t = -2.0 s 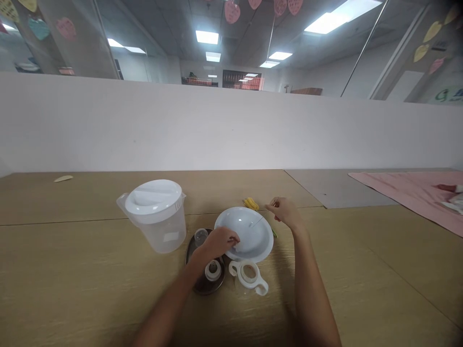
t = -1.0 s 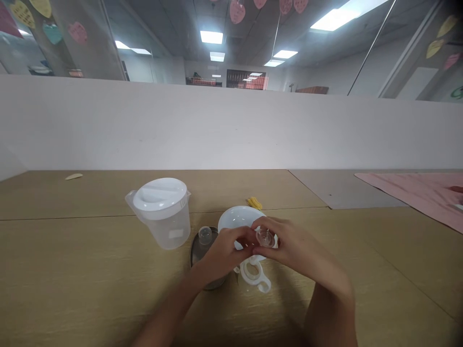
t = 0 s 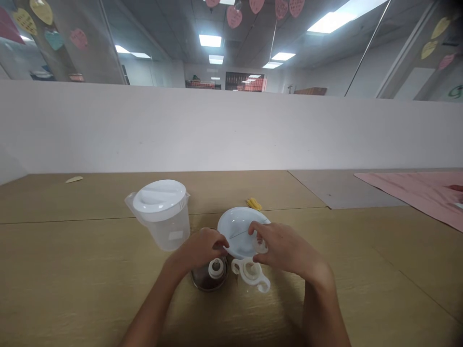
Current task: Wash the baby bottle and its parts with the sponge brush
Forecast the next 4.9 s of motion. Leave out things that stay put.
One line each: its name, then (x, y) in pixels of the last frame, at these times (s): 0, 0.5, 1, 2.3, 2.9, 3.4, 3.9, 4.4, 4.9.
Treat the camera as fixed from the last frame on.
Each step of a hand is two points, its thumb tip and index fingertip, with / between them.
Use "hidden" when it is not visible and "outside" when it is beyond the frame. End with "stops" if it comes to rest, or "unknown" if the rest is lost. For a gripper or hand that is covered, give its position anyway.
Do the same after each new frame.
white screw collar ring: (216, 269) (218, 273) (231, 240) (261, 222) (266, 230) (252, 247) (243, 260) stops
clear silicone nipple: (216, 265) hidden hidden hidden (268, 219) hidden hidden hidden hidden
bottle straw with round disc: (260, 247) (252, 267) (252, 267) hidden hidden hidden hidden hidden hidden
left hand: (225, 255)/(231, 255) (217, 267)/(222, 263) (219, 241)/(230, 241) (261, 288)/(262, 260) (251, 289)/(252, 267) (246, 282)/(246, 255) (242, 276)/(241, 263) (235, 285)/(243, 262) (240, 288)/(243, 267)
right hand: (261, 257)/(252, 238) (259, 259)/(248, 239) (237, 248)/(228, 224) (253, 207)/(258, 220) (256, 218)/(269, 231) (246, 255)/(251, 256) (248, 255)/(231, 252) (251, 261)/(226, 250) (242, 254)/(233, 249)

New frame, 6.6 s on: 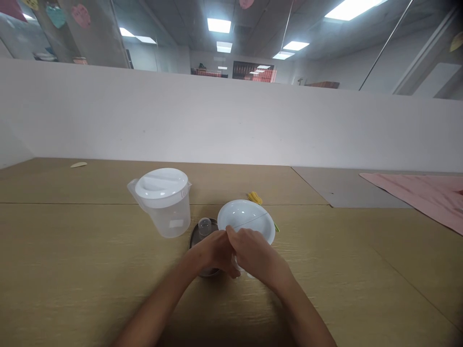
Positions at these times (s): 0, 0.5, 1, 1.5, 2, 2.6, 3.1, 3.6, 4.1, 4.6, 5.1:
baby bottle with white handles: (241, 269) (238, 263) (239, 262) (248, 257) (248, 259) (249, 266) (242, 264) stops
white screw collar ring: (236, 257) (235, 254) (239, 257) (248, 253) hidden hidden (241, 257) stops
clear bottle cap: (205, 227) (205, 227) (203, 228) (248, 248) (248, 252) (244, 253) (241, 253) (239, 253) (241, 250) (253, 235) (239, 224)
left hand: (236, 272)/(239, 261) (234, 268)/(232, 247) (206, 229)/(210, 224) (258, 266)/(254, 242) (248, 266)/(252, 245) (246, 267)/(254, 258) (244, 272)/(252, 247) (239, 281)/(247, 253) (238, 280)/(250, 251) (239, 281)/(242, 254) (240, 281)/(242, 253)
right hand: (243, 249)/(232, 239) (243, 250)/(230, 237) (246, 249)/(231, 233) (264, 249)/(249, 218) (265, 259)/(245, 222) (252, 259)/(236, 226) (250, 258)/(232, 227) (243, 263)/(228, 230) (245, 257)/(227, 231) (263, 246)/(249, 225) (242, 235)/(235, 215)

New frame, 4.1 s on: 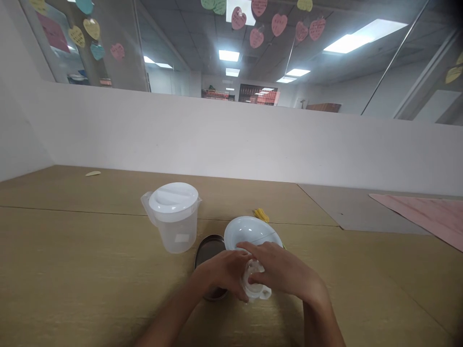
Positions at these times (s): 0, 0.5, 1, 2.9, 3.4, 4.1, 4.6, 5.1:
baby bottle with white handles: (255, 289) (254, 285) (254, 286) (245, 285) (247, 282) (250, 278) stops
white screw collar ring: (253, 282) (253, 277) (254, 279) hidden (251, 275) (266, 241) (289, 220) (276, 216)
clear silicone nipple: hidden (254, 274) (254, 274) hidden hidden (273, 236) (300, 216) (286, 214)
clear bottle cap: (254, 271) (266, 256) (248, 243) (257, 245) stops
bottle straw with round disc: hidden hidden hidden hidden hidden (256, 252) (274, 230) (259, 225)
left hand: (248, 306)/(259, 273) (249, 306)/(251, 275) (250, 306)/(251, 275) (243, 295)/(249, 277) unknown
right hand: (256, 279)/(238, 249) (275, 268)/(260, 245) (251, 254)/(243, 232) (254, 290)/(245, 280) (256, 267)/(250, 268) (283, 240)/(273, 232) (309, 217)/(307, 210) (296, 213)/(294, 209)

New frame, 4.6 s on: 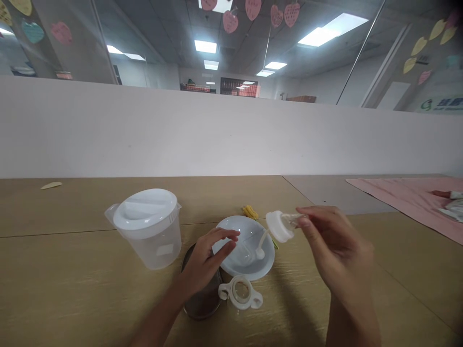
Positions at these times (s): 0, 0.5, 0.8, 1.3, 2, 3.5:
white screw collar ring: (279, 227) (264, 223) (292, 206) (271, 213) (229, 244) (234, 252)
clear silicone nipple: (290, 222) (275, 219) (305, 206) (281, 211) (235, 241) (265, 223)
bottle straw with round disc: (263, 241) (247, 234) (231, 241) (226, 241) hidden hidden
left hand: (233, 242)/(239, 240) (240, 248)/(248, 251) (234, 244)/(239, 236) (237, 260)/(238, 247) (248, 255)/(238, 225) (240, 260)/(237, 242)
right hand: (301, 221)/(297, 214) (286, 218)/(283, 212) (314, 207)/(315, 203) (289, 212)/(288, 208) (238, 239)/(245, 245) (267, 221)/(271, 226)

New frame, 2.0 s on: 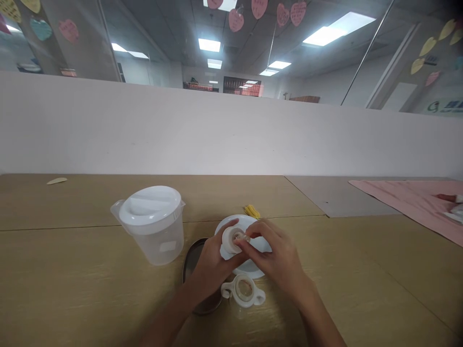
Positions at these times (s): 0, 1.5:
clear silicone nipple: (239, 238) (267, 222)
left hand: (251, 253)/(241, 223) (242, 258)/(239, 239)
right hand: (242, 236)/(248, 242) (269, 219)/(273, 225)

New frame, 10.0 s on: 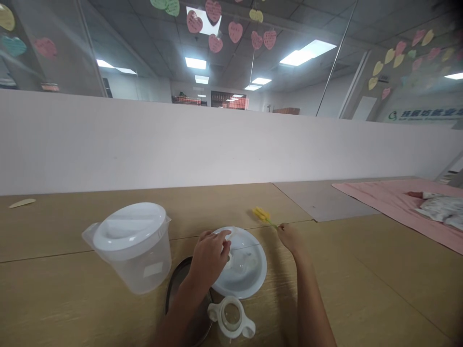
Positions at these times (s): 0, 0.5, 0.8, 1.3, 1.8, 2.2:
bottle straw with round disc: (227, 237) (218, 225) (212, 220) (192, 216) (190, 217) (198, 216)
yellow sponge brush with green handle: (263, 215) (228, 211) (236, 203) (221, 232) (223, 227) (233, 232)
left hand: (228, 242)/(232, 235) (217, 224)/(222, 231) (212, 220)/(215, 221) (192, 219)/(194, 212) (197, 221)/(197, 215) (196, 220)/(192, 220)
right hand: (280, 229)/(276, 233) (257, 225)/(268, 245) (266, 221)/(269, 238) (251, 235)/(259, 254) (254, 235)/(256, 249) (260, 241)/(257, 239)

